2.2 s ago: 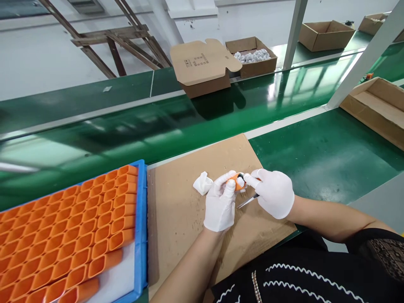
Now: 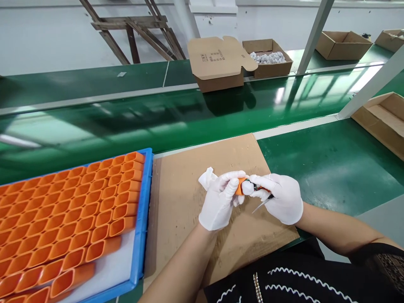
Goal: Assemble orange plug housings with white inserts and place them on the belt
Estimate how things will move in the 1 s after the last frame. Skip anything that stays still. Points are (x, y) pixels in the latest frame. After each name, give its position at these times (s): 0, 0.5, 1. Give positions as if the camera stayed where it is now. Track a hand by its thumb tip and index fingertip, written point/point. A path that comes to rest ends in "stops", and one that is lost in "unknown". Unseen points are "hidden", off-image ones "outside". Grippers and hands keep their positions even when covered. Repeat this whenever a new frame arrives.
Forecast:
metal tweezers: (263, 202) (251, 210) (267, 176)
right hand: (253, 187)/(249, 179) (253, 199)/(241, 179) (249, 190)/(247, 175)

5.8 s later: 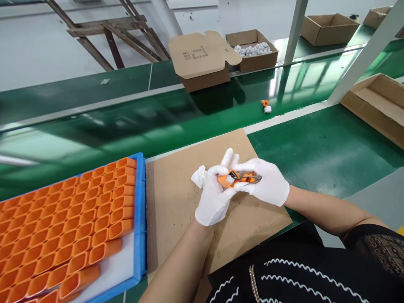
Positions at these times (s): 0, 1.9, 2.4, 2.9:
orange pronged cap with white insert: (245, 178) (240, 167) stops
left hand: (243, 184)/(224, 177) (244, 177)/(235, 170) unknown
right hand: (234, 186)/(233, 168) (239, 179)/(235, 177) (237, 181)/(233, 181) (236, 183)/(232, 185)

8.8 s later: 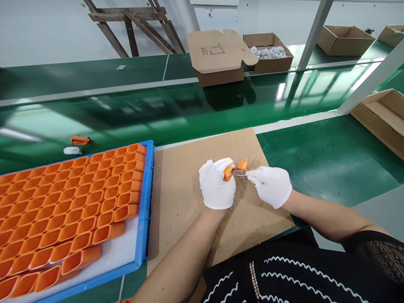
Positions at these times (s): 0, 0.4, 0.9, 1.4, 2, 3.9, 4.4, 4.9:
metal tweezers: (245, 175) (250, 177) (254, 185) (237, 127) (234, 106) (269, 175) (270, 169) (270, 171)
orange plug housing: (229, 173) (228, 171) (215, 201) (195, 149) (67, 146) stops
orange pronged cap with white insert: (242, 165) (242, 164) (217, 207) (154, 179) (78, 145) stops
left hand: (227, 171)/(231, 164) (227, 171)/(229, 161) (257, 184)/(251, 175) (252, 174)/(244, 159) (253, 171)/(250, 176) (267, 188)/(263, 178) (263, 182)/(260, 176) (120, 229)/(99, 236)
right hand: (251, 177)/(248, 179) (251, 176)/(245, 178) (248, 182)/(239, 169) (234, 134)/(234, 132) (226, 111)/(231, 117) (289, 156)/(282, 155) (273, 160)/(276, 157) (269, 158)/(264, 154)

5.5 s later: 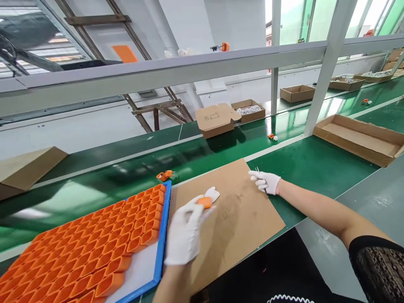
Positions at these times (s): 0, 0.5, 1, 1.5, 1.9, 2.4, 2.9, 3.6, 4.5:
metal tweezers: (258, 171) hidden hidden hidden (252, 185) (248, 188) (249, 193) hidden hidden
orange plug housing: (198, 218) (238, 194) (230, 192) (232, 200) (234, 201) (237, 202) (236, 202) (234, 206) (233, 203)
orange pronged cap with white insert: (272, 137) (272, 137) (255, 152) (223, 179) (235, 179) (237, 182) (237, 180) (240, 186) (235, 181)
right hand: (254, 172)/(251, 172) (267, 140)/(270, 140) unknown

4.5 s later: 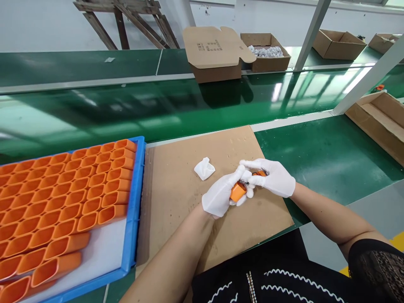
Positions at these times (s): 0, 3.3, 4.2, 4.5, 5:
orange plug housing: (237, 193) (241, 172) (242, 173) (240, 173) (239, 185)
orange pronged cap with white insert: (256, 174) (256, 169) (260, 171) (263, 165) (258, 177)
left hand: (248, 163)/(249, 189) (240, 168)/(251, 163) (245, 171)/(249, 163) (244, 168)/(247, 165) (249, 172)/(245, 180)
right hand: (244, 179)/(239, 173) (255, 160)/(257, 181) (255, 173)/(247, 174) (258, 170)/(257, 151) (244, 192)/(243, 156)

